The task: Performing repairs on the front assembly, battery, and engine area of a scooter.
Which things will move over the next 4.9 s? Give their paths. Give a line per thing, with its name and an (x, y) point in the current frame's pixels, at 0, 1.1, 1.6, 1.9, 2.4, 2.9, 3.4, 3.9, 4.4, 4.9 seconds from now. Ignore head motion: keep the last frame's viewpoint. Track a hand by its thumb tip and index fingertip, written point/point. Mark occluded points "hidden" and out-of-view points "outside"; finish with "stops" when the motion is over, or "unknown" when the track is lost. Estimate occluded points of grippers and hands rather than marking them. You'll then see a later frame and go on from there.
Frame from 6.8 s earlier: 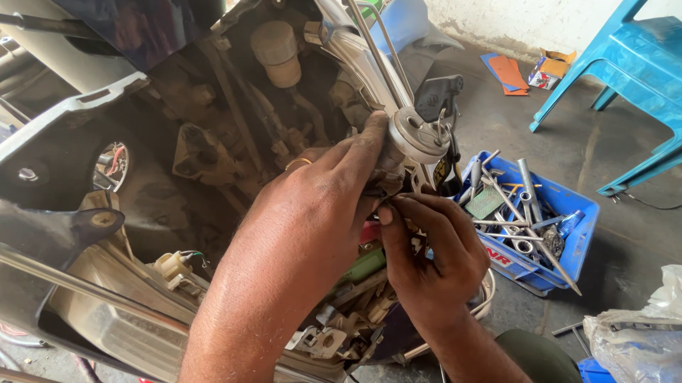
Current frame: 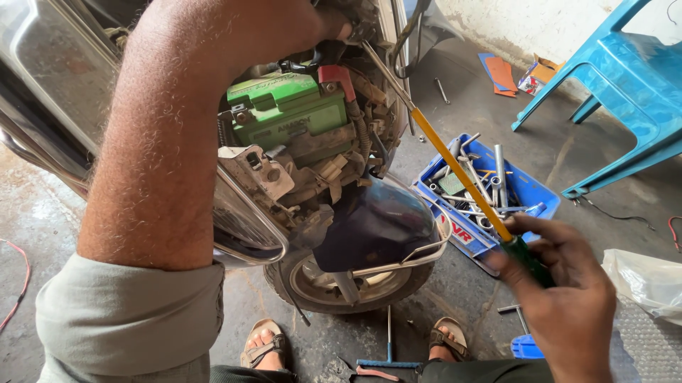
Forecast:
long yellow screwdriver with green handle: (460, 176) (458, 184) (457, 183) (449, 184) (441, 191) (447, 205) (441, 218) (437, 215) (434, 226) (431, 221)
right hand: (491, 254)/(516, 224) (488, 265)/(527, 251) (494, 263)/(525, 250) (491, 265)/(520, 236) (481, 274)/(499, 244) (506, 273)/(500, 257) (528, 276)/(523, 258) (487, 297)/(493, 267) (501, 280)/(489, 278) (471, 308)/(485, 285)

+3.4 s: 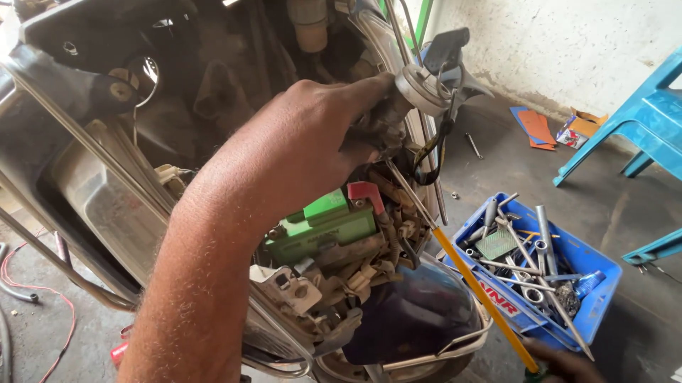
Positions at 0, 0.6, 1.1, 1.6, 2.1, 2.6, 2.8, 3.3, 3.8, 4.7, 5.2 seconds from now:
metal ignition lock assembly: (405, 100) (402, 103) (409, 105) (406, 112) (412, 116) (408, 135) (410, 130) (407, 118) (388, 100) hidden hidden
black-headed key with fabric key tag: (444, 51) (441, 58) (450, 62) (448, 72) (457, 79) (461, 122) (461, 111) (453, 97) hidden hidden hidden
long yellow screwdriver with green handle: (471, 282) (466, 281) (463, 292) (460, 292) (456, 289) (440, 293) (432, 285) (425, 280) (410, 275) (422, 275) (403, 271)
left hand: (375, 159)/(389, 76) (362, 160)/(384, 81) (366, 162)/(387, 87) (371, 164)/(394, 104) (370, 163)/(398, 97) (360, 164)/(412, 113) (361, 164)/(407, 107) (376, 154)/(395, 114) (394, 113)/(378, 82) unknown
right hand: (579, 358)/(570, 335) outside/(535, 346) (546, 361)/(531, 357) outside/(527, 374) outside/(512, 363) outside/(466, 367) outside/(476, 367) (478, 366)/(458, 339) (451, 377)/(457, 344) (467, 369)/(471, 331) (464, 375)/(453, 334)

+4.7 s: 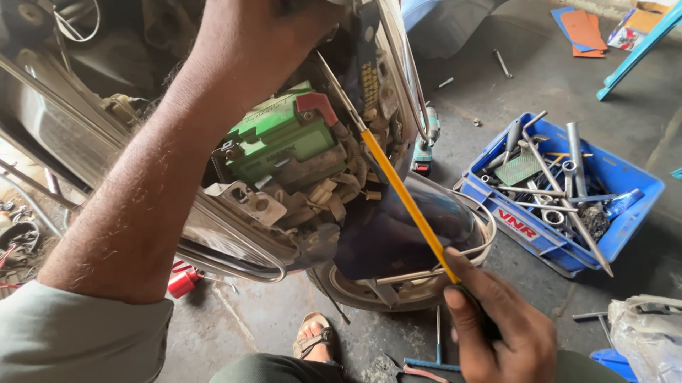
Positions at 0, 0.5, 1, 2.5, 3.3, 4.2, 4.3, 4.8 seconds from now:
metal ignition lock assembly: hidden hidden hidden (260, 132) (187, 130) (253, 107) (252, 105) (247, 115)
black-headed key with fabric key tag: hidden hidden hidden (296, 186) (254, 152) (304, 112) (294, 111) (284, 132)
long yellow screwdriver with green handle: (405, 199) (389, 196) (397, 195) (453, 335) stops
right hand: (451, 291)/(456, 253) (451, 297)/(443, 258) (470, 273)/(430, 274) (445, 354)/(452, 362) (239, 167)/(283, 172) (295, 122)/(318, 123) (291, 109)/(305, 116) (277, 136)/(293, 134)

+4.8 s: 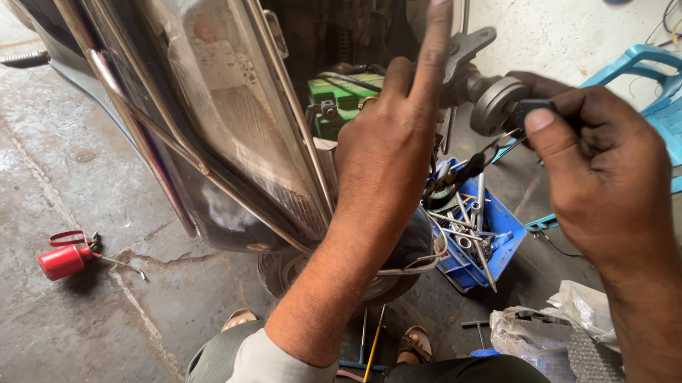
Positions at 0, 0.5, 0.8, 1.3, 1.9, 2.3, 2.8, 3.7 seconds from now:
metal ignition lock assembly: (476, 88) (476, 95) (475, 98) (484, 92) (494, 93) (499, 100) (495, 92) (495, 70)
black-headed key with fabric key tag: (532, 113) (516, 126) (509, 128) (523, 112) (558, 105) (558, 111) (554, 98) (583, 70)
left hand: (407, 103)/(424, 19) (413, 103)/(461, 41) (420, 102)/(456, 42) (452, 93)/(464, 36) (454, 83)/(468, 48) (465, 86)/(477, 50) (463, 84)/(472, 38) (446, 81)/(492, 72)
right hand: (537, 114)/(528, 117) (505, 142)/(522, 128) (498, 141)/(518, 117) (516, 124)/(518, 121) (520, 126)/(528, 135) (522, 133)/(541, 146) (524, 114)/(535, 135) (562, 83)/(558, 98)

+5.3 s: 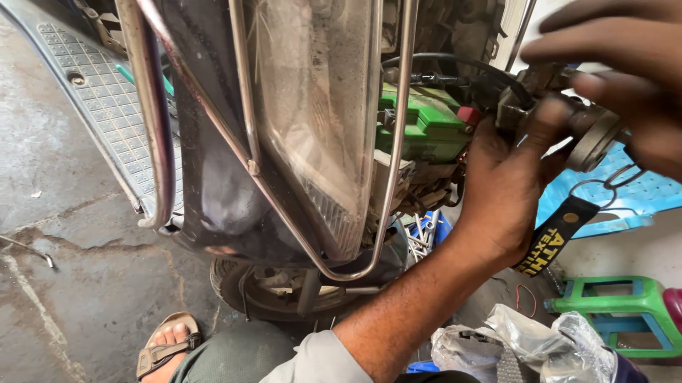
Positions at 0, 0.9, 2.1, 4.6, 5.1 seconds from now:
metal ignition lock assembly: (565, 119) (541, 126) (540, 124) (566, 94) (564, 90)
black-headed key with fabric key tag: (634, 149) (625, 163) (594, 176) hidden (666, 123)
left hand: (549, 107)/(555, 98) (555, 113)/(554, 113) (456, 65)/(550, 71) (503, 110)/(538, 103) (491, 108)/(526, 102)
right hand: (588, 83)/(552, 56) (536, 98)/(489, 82) (549, 109)/(510, 80) unknown

